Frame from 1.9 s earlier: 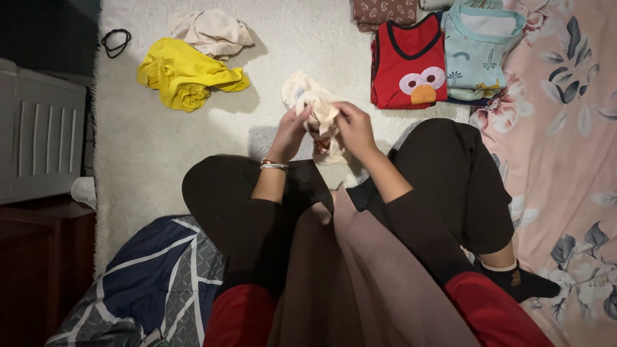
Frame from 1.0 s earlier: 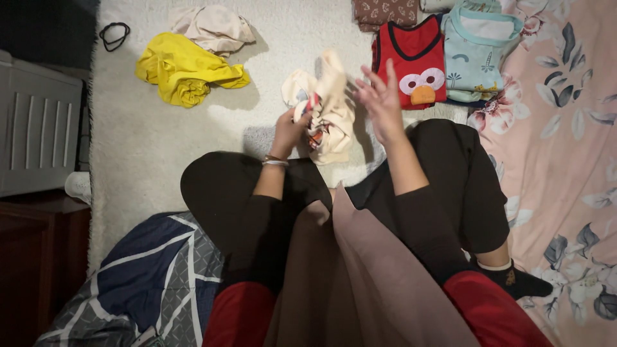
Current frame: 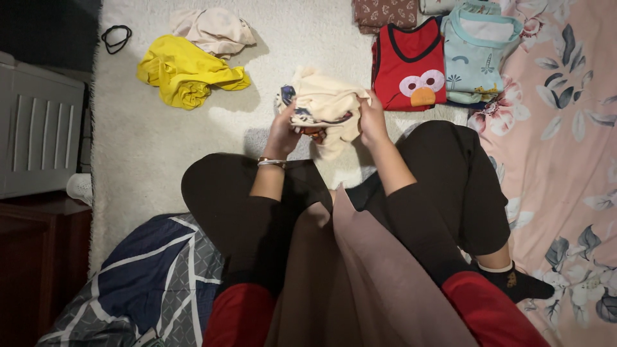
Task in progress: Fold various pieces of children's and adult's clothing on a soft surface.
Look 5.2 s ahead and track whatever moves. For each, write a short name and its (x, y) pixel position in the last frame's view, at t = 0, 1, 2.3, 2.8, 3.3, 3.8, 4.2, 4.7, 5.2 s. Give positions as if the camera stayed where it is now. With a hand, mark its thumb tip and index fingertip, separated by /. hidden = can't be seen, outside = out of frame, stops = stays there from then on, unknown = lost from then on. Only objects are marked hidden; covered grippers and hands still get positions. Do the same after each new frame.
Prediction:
cream superhero-print T-shirt: (323, 109) (329, 97) (321, 100) (326, 98) outside (308, 67) (307, 65) (313, 66) (421, 68)
left hand: (295, 101)/(308, 98) (277, 97)/(266, 88) (312, 119)/(307, 113) (273, 101)/(275, 88) outside (222, 92)/(217, 80) (320, 128)/(311, 123) (314, 131)/(308, 130) (284, 115)/(275, 112)
right hand: (358, 96)/(352, 91) (381, 94)/(390, 74) (325, 132)/(321, 114) (378, 82)/(380, 78) unknown

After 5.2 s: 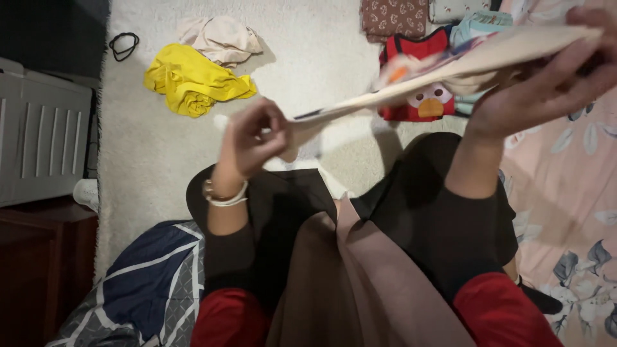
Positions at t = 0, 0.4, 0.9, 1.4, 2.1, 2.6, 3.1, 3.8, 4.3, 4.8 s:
cream superhero-print T-shirt: (424, 82) (311, 87) (310, 86) (315, 81) (312, 81) (327, 57) (435, 2) (327, 75) (325, 68) (326, 70)
left hand: (289, 125)/(279, 122) (247, 56)/(238, 48) (307, 133)/(306, 126) (304, 128)/(302, 126) (308, 130)/(298, 128) (257, 88)/(258, 77) outside (272, 117)/(265, 113) (270, 102)/(267, 106) (264, 109)/(261, 116)
right hand: (569, 47)/(575, 27) (375, 12)/(377, 3) (367, 101)/(372, 100) (397, 78)/(393, 79) (352, 125)/(361, 119) (418, 49)/(428, 40) outside (402, 101)/(393, 98) (392, 79)/(397, 77) (388, 84)/(397, 82)

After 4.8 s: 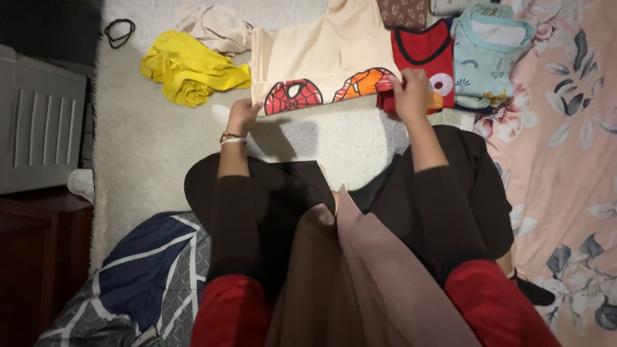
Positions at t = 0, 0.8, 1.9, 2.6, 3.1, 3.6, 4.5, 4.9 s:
cream superhero-print T-shirt: (326, 63) (323, 83) (321, 82) (315, 77) (322, 97) stops
left hand: (261, 101)/(258, 109) (326, 127)/(318, 103) (277, 75)/(262, 57) (238, 53)/(238, 47) (255, 111)/(262, 108) (262, 98)/(249, 87) (293, 98)/(279, 76) (320, 104)/(317, 81)
right hand: (389, 79)/(399, 76) (328, 119)/(323, 98) (367, 43)/(368, 21) outside (378, 100)/(377, 93) (375, 76)/(385, 74) (346, 87)/(365, 62) (327, 102)/(333, 76)

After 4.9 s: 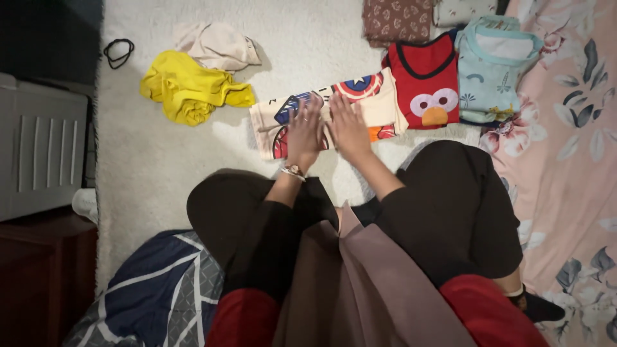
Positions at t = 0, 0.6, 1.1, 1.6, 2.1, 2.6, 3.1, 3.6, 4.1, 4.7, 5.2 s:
cream superhero-print T-shirt: (328, 114) (333, 113) (331, 116) (345, 115) (316, 117) (314, 120) (313, 120) (312, 118) (317, 121) (337, 119) (345, 114)
left hand: (324, 121)/(320, 98) (306, 123)/(286, 102) (306, 125)/(295, 104) (309, 128)/(311, 113) (280, 109)/(299, 106) (285, 118)/(278, 102) (313, 125)/(301, 105) (311, 125)/(301, 104) (317, 129)/(307, 107) (303, 121)/(287, 101) (326, 127)/(306, 108)
right hand: (331, 119)/(336, 93) (402, 94)/(411, 90) (369, 111)/(380, 103) (402, 96)/(403, 91) (300, 150)/(296, 133) (340, 116)/(338, 101) (321, 116)/(326, 91) (312, 130)/(309, 108) (317, 112)/(321, 91) (348, 120)/(349, 112) (364, 117)/(372, 97)

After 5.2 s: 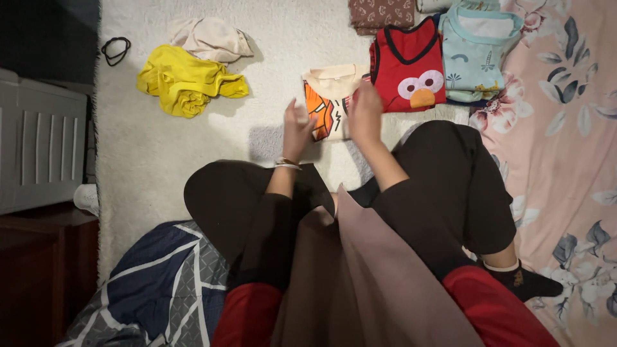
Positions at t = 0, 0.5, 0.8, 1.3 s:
cream superhero-print T-shirt: (333, 102) (335, 102) (339, 103) (365, 73)
left hand: (315, 116)/(295, 99) (321, 119)/(312, 98) (313, 115)/(303, 97) (350, 81)/(338, 68)
right hand: (351, 105)/(358, 84) (330, 99)/(338, 72) (358, 104)/(368, 78) (378, 75)/(397, 54)

